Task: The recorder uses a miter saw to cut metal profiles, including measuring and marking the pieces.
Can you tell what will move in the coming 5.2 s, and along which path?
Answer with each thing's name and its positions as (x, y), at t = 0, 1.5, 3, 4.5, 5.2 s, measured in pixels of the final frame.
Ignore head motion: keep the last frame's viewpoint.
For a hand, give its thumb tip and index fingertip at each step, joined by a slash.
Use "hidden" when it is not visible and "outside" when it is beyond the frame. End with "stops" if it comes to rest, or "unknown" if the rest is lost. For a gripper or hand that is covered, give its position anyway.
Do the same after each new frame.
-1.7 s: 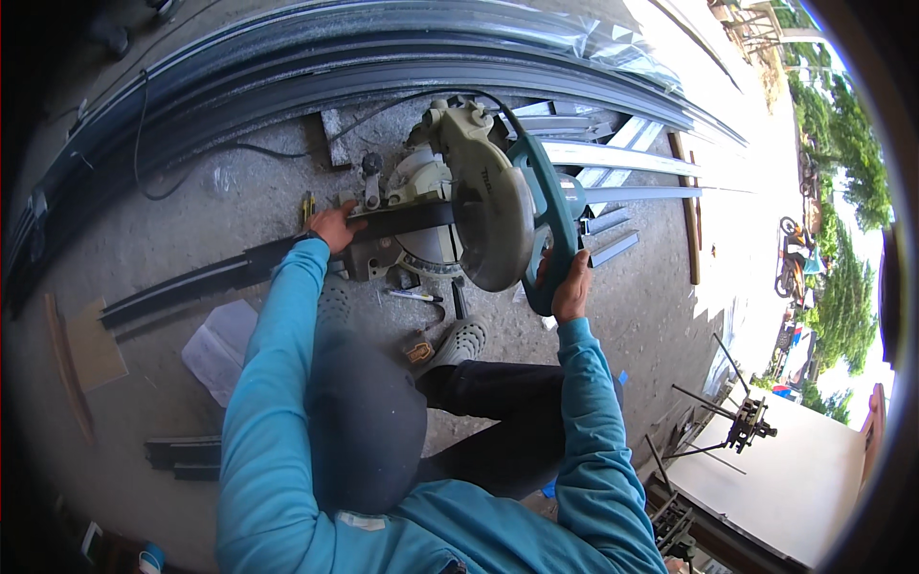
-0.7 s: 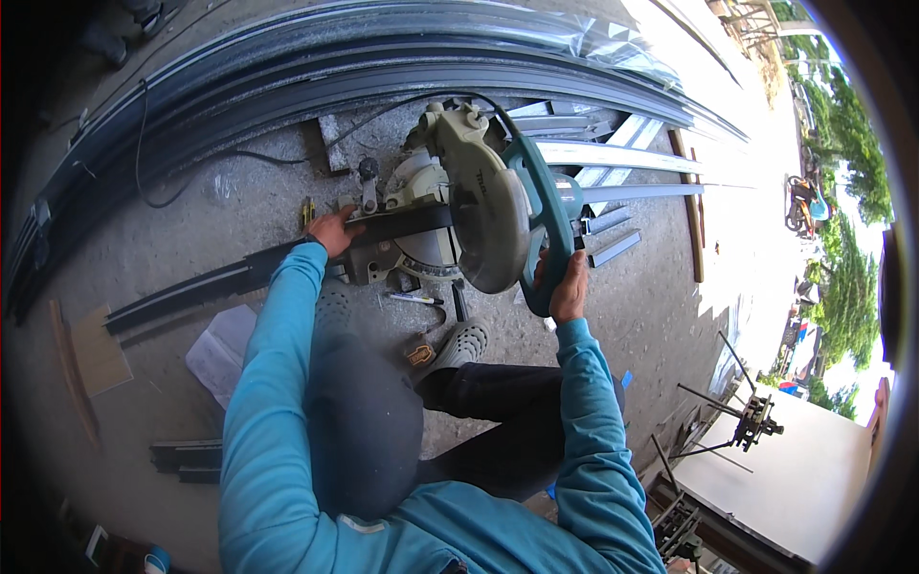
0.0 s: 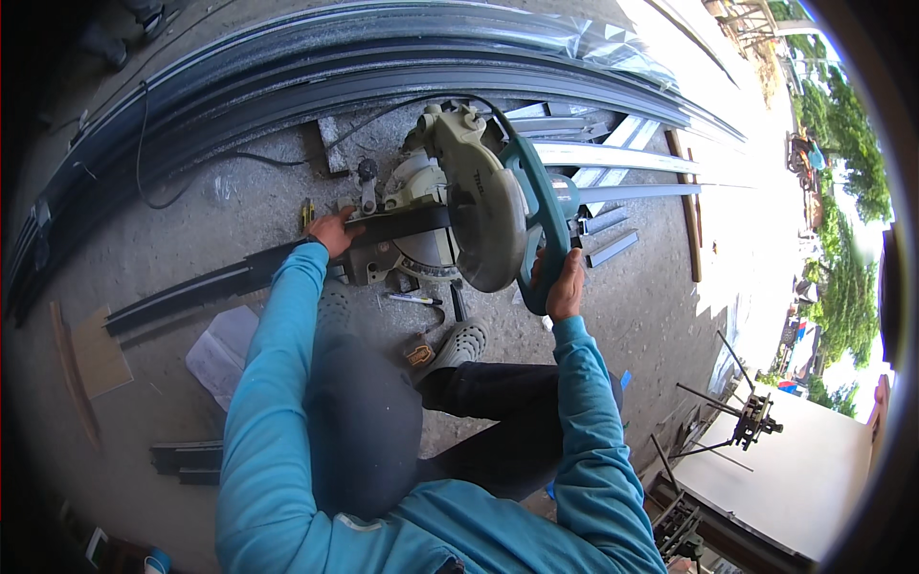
Makita miter saw: hidden (484, 202) (477, 200) (503, 172) (503, 172)
short dark metal profile: (388, 225) (371, 218) (369, 221) (199, 293) (189, 289)
left hand: (362, 229)/(350, 208) (349, 223)/(339, 201) (342, 230)/(326, 205) (196, 314)/(188, 298) (351, 295)/(348, 281)

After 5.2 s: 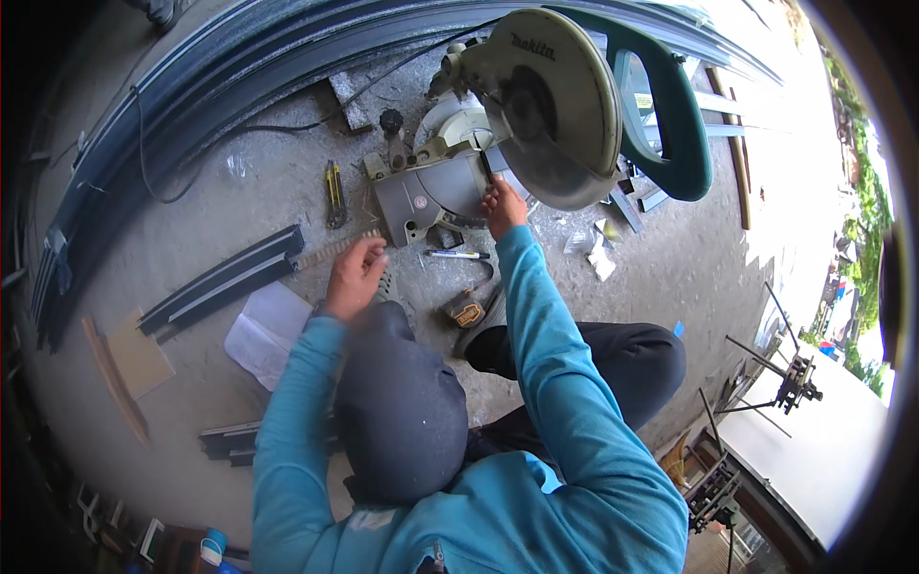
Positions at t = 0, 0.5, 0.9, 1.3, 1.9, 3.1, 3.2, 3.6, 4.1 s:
long gray metal profile: (653, 133) (489, 146) (459, 185) (437, 189) (437, 189) (488, 172) (490, 175) (491, 174) (480, 190)
tape measure with yellow blade: (465, 311) (465, 311) (450, 312) (423, 296) (369, 265) (412, 207) (413, 208) (416, 203) (398, 220)
black marker pen: (299, 323) (299, 323) (299, 323) (299, 323) hidden (215, 294) (226, 285) (240, 286) (259, 287)
left hand: (385, 260)/(380, 245) (490, 170)/(488, 179) (374, 224)/(372, 228) (300, 294)/(293, 292) (341, 268)/(346, 267) (233, 278)/(223, 281) (249, 271)/(230, 268) (308, 260)/(300, 234) (275, 292)/(258, 260)
right hand: (500, 178)/(494, 183) (547, 259)/(545, 262) (453, 312)/(460, 289) (465, 300)/(469, 280) (363, 294)/(367, 255) (437, 214)/(417, 198) (439, 217)/(417, 199) (439, 217)/(411, 197) (426, 232)/(393, 215)

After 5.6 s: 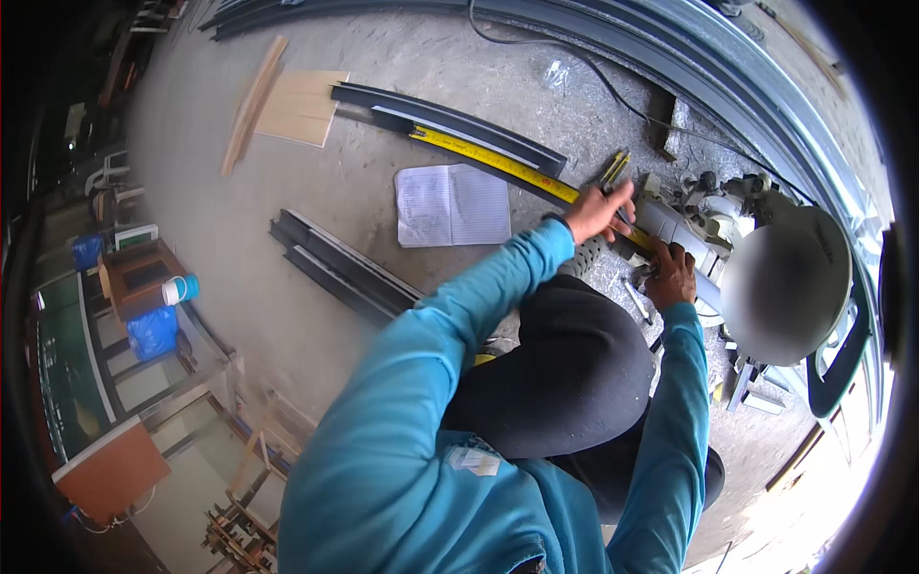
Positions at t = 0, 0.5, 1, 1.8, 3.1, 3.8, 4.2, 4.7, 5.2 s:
long gray metal profile: (701, 284) (701, 284) (701, 284) (701, 284) (701, 284) (701, 284) (701, 284) (706, 285) (721, 300)
tape measure with yellow blade: (656, 250) (660, 248) (655, 249) (653, 246) (654, 245) (653, 245) (652, 244) (650, 241) (685, 273)
black marker pen: (617, 205) (609, 170) (612, 175) (617, 179) (575, 179) (611, 177) (617, 187) (508, 160) (526, 172)
left hand: (630, 184)/(628, 207) (623, 185)/(623, 181) (615, 199)/(613, 190) (618, 204)/(618, 188) (597, 201)/(590, 191) (615, 203)/(612, 188) (617, 205)/(618, 193) (525, 178)/(523, 171) (512, 187)/(523, 156)
right hand: (658, 269)/(653, 239) (658, 273)/(656, 239) (652, 275)/(651, 239) (652, 277)/(651, 238) (650, 270)/(649, 233) (654, 271)/(650, 237) (653, 273)/(650, 236) (650, 272)/(652, 235) (683, 293)/(685, 266)

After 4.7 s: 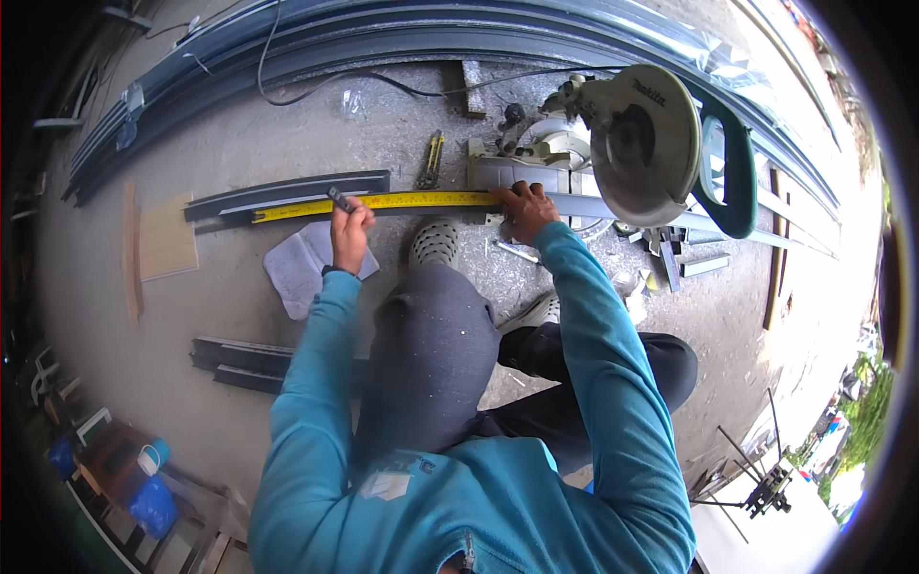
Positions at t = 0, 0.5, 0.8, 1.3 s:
long gray metal profile: (577, 205) (599, 209) (572, 209) (525, 220)
tape measure with yellow blade: (501, 198) (550, 207) (591, 221) (540, 218)
black marker pen: (342, 201) (365, 201) (348, 207) hidden
left hand: (363, 208)/(359, 203) (359, 221)/(356, 190) (343, 225)/(340, 195) (274, 245)/(263, 218)
right hand: (516, 224)/(500, 192) (559, 224)/(546, 200) (602, 237)/(585, 212) (558, 237)/(532, 207)

